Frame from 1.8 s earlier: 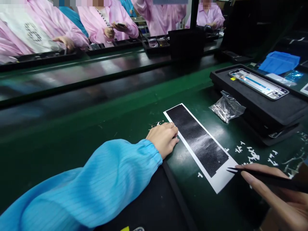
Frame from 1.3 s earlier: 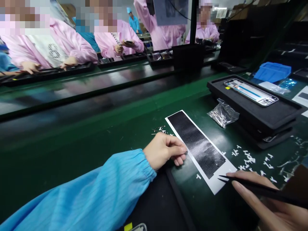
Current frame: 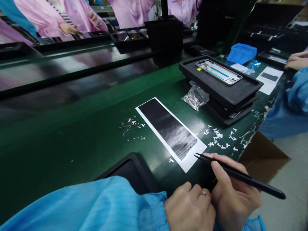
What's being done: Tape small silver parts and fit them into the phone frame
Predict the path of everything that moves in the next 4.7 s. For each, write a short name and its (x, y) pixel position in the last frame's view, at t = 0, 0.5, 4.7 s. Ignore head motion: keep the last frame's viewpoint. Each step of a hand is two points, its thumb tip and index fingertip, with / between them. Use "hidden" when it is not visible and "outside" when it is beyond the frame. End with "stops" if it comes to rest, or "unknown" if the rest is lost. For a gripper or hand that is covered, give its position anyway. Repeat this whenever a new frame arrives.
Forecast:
black tweezers: (239, 175) (244, 174) (219, 201)
small thin silver part: (192, 164) (209, 165) hidden
left hand: (201, 198)/(205, 214) (207, 159)/(210, 168) (188, 177)/(190, 187)
right hand: (212, 162)/(217, 157) (217, 166)/(218, 160) (187, 189)/(183, 192)

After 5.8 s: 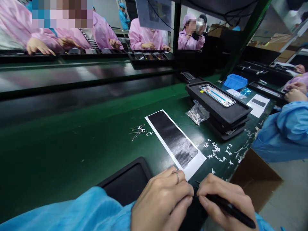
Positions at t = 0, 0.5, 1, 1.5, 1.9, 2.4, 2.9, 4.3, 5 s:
black tweezers: (225, 205) (238, 171) (242, 158) (225, 154) (219, 149) (211, 154) (210, 153) (214, 157) (217, 155)
left hand: (187, 191)/(193, 210) (189, 176)/(191, 188) (208, 167)/(206, 174) (187, 166)/(190, 174) (190, 173)/(194, 169) (186, 175)/(188, 177) (187, 177)/(187, 181) (181, 172)/(189, 169) (185, 170)/(188, 172)
right hand: (200, 197)/(199, 207) (221, 172)/(217, 169) (224, 156)/(223, 156) (209, 154)/(208, 152) (203, 151)/(204, 151) (197, 157)/(196, 159) (196, 157)/(196, 157) (199, 160)/(197, 160) (202, 157)/(201, 152)

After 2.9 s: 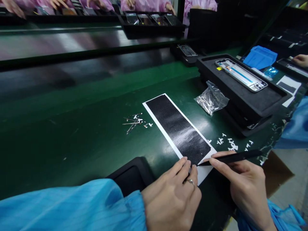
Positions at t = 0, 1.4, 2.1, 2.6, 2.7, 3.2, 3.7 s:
black tweezers: (231, 158) (241, 168) (254, 172) (270, 192) (274, 197) (218, 174) (221, 197)
small thin silver part: hidden hidden hidden (137, 129) (139, 128) (189, 171) hidden
left hand: (199, 188)/(197, 187) (190, 178)/(200, 175) (195, 176)/(200, 180) (139, 131)/(140, 134) (139, 131)/(140, 133) (190, 166)/(190, 170) (199, 196)/(203, 198)
right hand: (211, 161)/(210, 160) (215, 167)/(214, 168) (224, 168)/(224, 162) unknown

